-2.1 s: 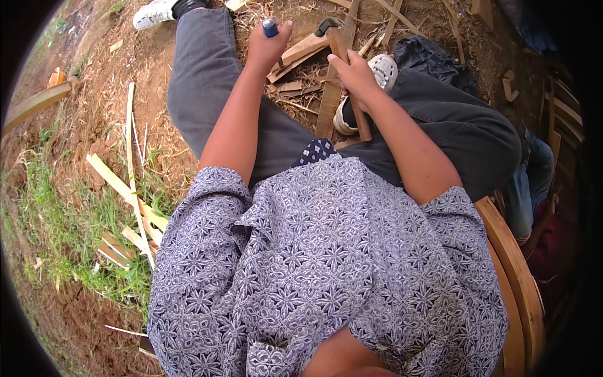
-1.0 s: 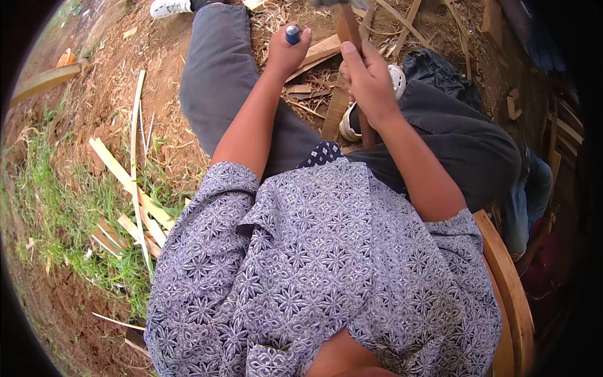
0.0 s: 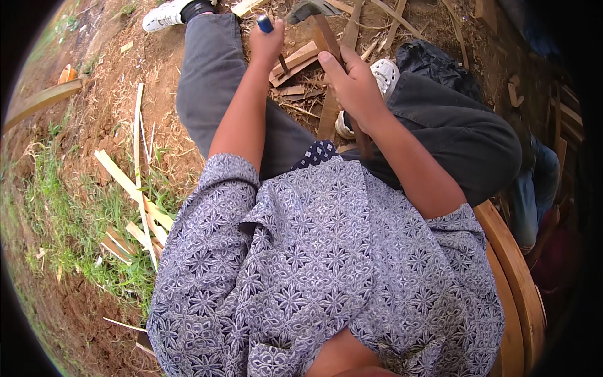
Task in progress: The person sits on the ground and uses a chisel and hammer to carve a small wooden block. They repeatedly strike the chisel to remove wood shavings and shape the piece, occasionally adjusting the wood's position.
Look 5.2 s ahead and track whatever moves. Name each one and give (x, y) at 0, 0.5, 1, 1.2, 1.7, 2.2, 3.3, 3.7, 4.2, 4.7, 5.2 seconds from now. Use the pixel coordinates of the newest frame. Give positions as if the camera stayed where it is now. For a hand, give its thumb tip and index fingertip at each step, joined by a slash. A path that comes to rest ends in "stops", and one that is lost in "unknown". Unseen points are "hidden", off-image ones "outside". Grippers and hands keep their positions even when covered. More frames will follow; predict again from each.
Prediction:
blue-handled chisel: (274, 45) (275, 48) (270, 53) (273, 54) (277, 55) (279, 52) (282, 53) (277, 54) (278, 55) (266, 46) (260, 41)
claw hammer with wooden handle: (338, 72) (333, 73) (335, 75) (338, 87) (339, 88) (338, 89) (338, 89) (335, 88) (334, 88) (324, 46) (308, 28)
left hand: (283, 22)/(278, 33) (286, 28)/(281, 37) (282, 31)/(277, 42) (286, 35)/(280, 46) (291, 37)/(281, 48) (291, 34)/(286, 44) (295, 34)/(288, 46) (289, 36)/(285, 48) (291, 35)/(286, 47) (281, 30)/(277, 43) (271, 28)/(268, 37)
right hand: (323, 56)/(317, 56) (318, 52)/(314, 58) (320, 55)/(316, 60) (320, 72)/(323, 74) (324, 78)/(328, 81) (322, 76)/(325, 78) (322, 77)/(325, 79) (319, 76)/(322, 79) (318, 77)/(320, 79) (306, 34)/(307, 31) (287, 31)/(280, 14)

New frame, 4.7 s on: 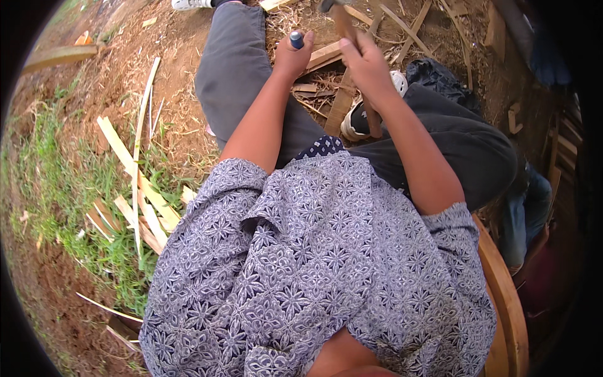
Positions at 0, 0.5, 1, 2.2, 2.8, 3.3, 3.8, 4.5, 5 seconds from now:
blue-handled chisel: (296, 48) (291, 41) (284, 43) (278, 35) (287, 38) (249, 39) (292, 37) (299, 39) (305, 37)
claw hammer with wooden handle: (357, 58) (353, 38) (337, 57) (344, 84) (340, 80) (339, 86) (340, 84) (341, 85) (351, 73)
left hand: (314, 35)/(307, 46) (305, 31)/(300, 40) (297, 28)/(294, 38) (286, 10)/(282, 25) (306, 18)/(296, 31) (246, 13)/(250, 21) (311, 17)/(299, 32) (317, 22)/(308, 35) (323, 22)/(314, 36)
right hand: (343, 43)/(342, 41) (333, 36)/(328, 18) (327, 49)/(325, 34) (331, 69)/(333, 67) (326, 70)/(328, 62) (326, 78)/(329, 66) (326, 77)/(329, 67) (326, 78)/(328, 69) (337, 55)/(339, 52)

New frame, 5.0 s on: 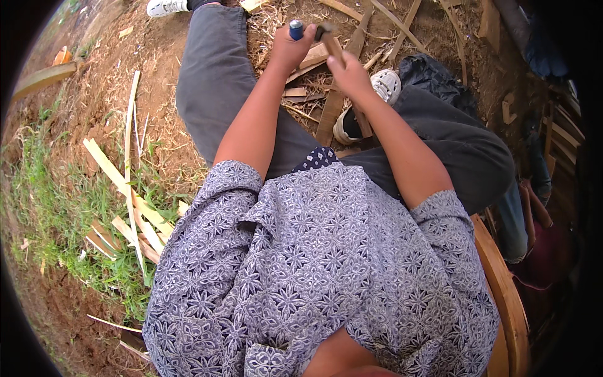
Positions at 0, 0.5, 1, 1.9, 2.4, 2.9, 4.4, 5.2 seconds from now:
blue-handled chisel: (297, 42) (299, 48) (292, 42) (277, 36) (307, 36) (309, 38) (301, 34) (301, 30)
claw hammer with wooden handle: (345, 75) (340, 62) (368, 61) (351, 84) (351, 83) (351, 84) (369, 67) (359, 82)
left hand: (314, 27)/(306, 41) (317, 33)/(311, 42) (306, 25)/(300, 37) (280, 6)/(279, 14) (330, 26)/(319, 35) (331, 29)/(320, 39) (313, 15)/(308, 21) (318, 12)/(309, 23)
right hand: (330, 59)/(332, 55) (331, 57)/(329, 40) (354, 49)/(354, 46) (336, 73)/(338, 70) (336, 73)/(339, 72) (336, 74)/(338, 73) (355, 54)/(353, 47) (342, 68)/(342, 67)

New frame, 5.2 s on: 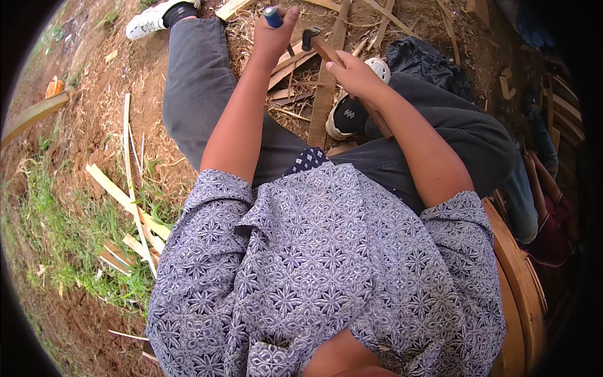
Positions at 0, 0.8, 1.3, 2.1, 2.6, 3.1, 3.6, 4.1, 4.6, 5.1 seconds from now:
blue-handled chisel: (281, 32) (293, 33) (295, 33) (288, 33) (273, 28) (286, 25) stops
claw hammer with wooden handle: (347, 76) (348, 78) (361, 52) (350, 42) (355, 55) (352, 58) stops
left hand: (294, 11)/(288, 24) (312, 18)/(303, 31) (316, 20)/(306, 30) (307, 21)/(297, 31) (270, 2)/(268, 12) (297, 5)/(293, 13) (303, 10)/(301, 10) stops
right hand: (327, 65)/(328, 64) (328, 65)/(329, 64) (344, 34)/(344, 30) (331, 35)/(329, 15) (337, 30)/(330, 26) (336, 36)/(328, 39) stops

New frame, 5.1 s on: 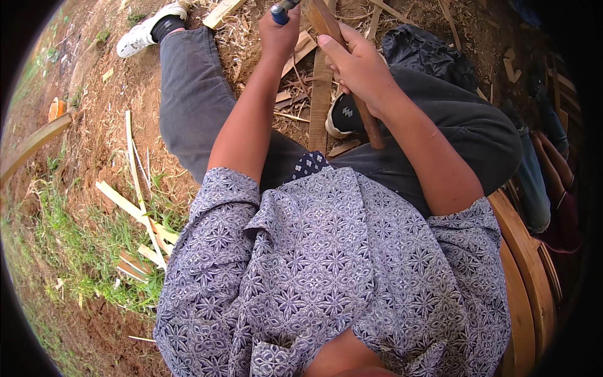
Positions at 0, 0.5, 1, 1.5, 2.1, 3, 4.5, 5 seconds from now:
blue-handled chisel: (284, 27) (284, 33) (275, 32) (275, 31) (270, 53) (253, 68) (287, 24) (280, 18)
claw hammer with wooden handle: (342, 60) (332, 55) (369, 52) (368, 63) (361, 62) (361, 62) stops
thin split-off wood strip: hidden hidden hidden (295, 57) (282, 48) hidden hidden hidden
left hand: (292, 11)/(290, 13) (304, 16)/(295, 27) (285, 11)/(283, 26) (293, 12)/(285, 26) (280, 53)/(285, 47) (279, 60)/(276, 51) (305, 5)/(295, 20) outside/(292, 11)
right hand: (322, 40)/(316, 40) (316, 48)/(315, 19) (353, 18)/(340, 7) (349, 22)/(341, 22) (340, 29)/(330, 28) (339, 29)/(330, 32) (339, 26)/(330, 25) (337, 28)/(327, 22)

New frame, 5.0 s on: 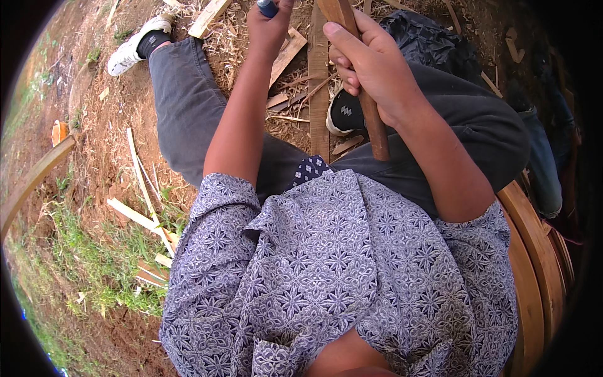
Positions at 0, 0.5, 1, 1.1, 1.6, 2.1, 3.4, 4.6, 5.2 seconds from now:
blue-handled chisel: (274, 20) (270, 19) (271, 18) (271, 19) (270, 16) (269, 21) (274, 22) (245, 40) (247, 46)
claw hammer with wooden handle: (352, 58) (350, 55) (351, 56) (351, 56) (349, 56) (349, 56) (340, 26) (351, 51) (357, 54)
left hand: outside/(285, 11) outside/(278, 9) outside/(280, 7) outside/(280, 8) outside/(278, 3) (280, 0)/(277, 12) (294, 8)/(287, 16) (221, 27)/(242, 35) (266, 57)/(253, 46)
right hand: (327, 25)/(318, 20) (326, 24)/(316, 16) (325, 25)/(317, 16) (325, 25)/(317, 17) (322, 25)/(313, 20) (322, 24)/(314, 16) (317, 24)/outside (331, 38)/(340, 22) (340, 54)/(344, 45)

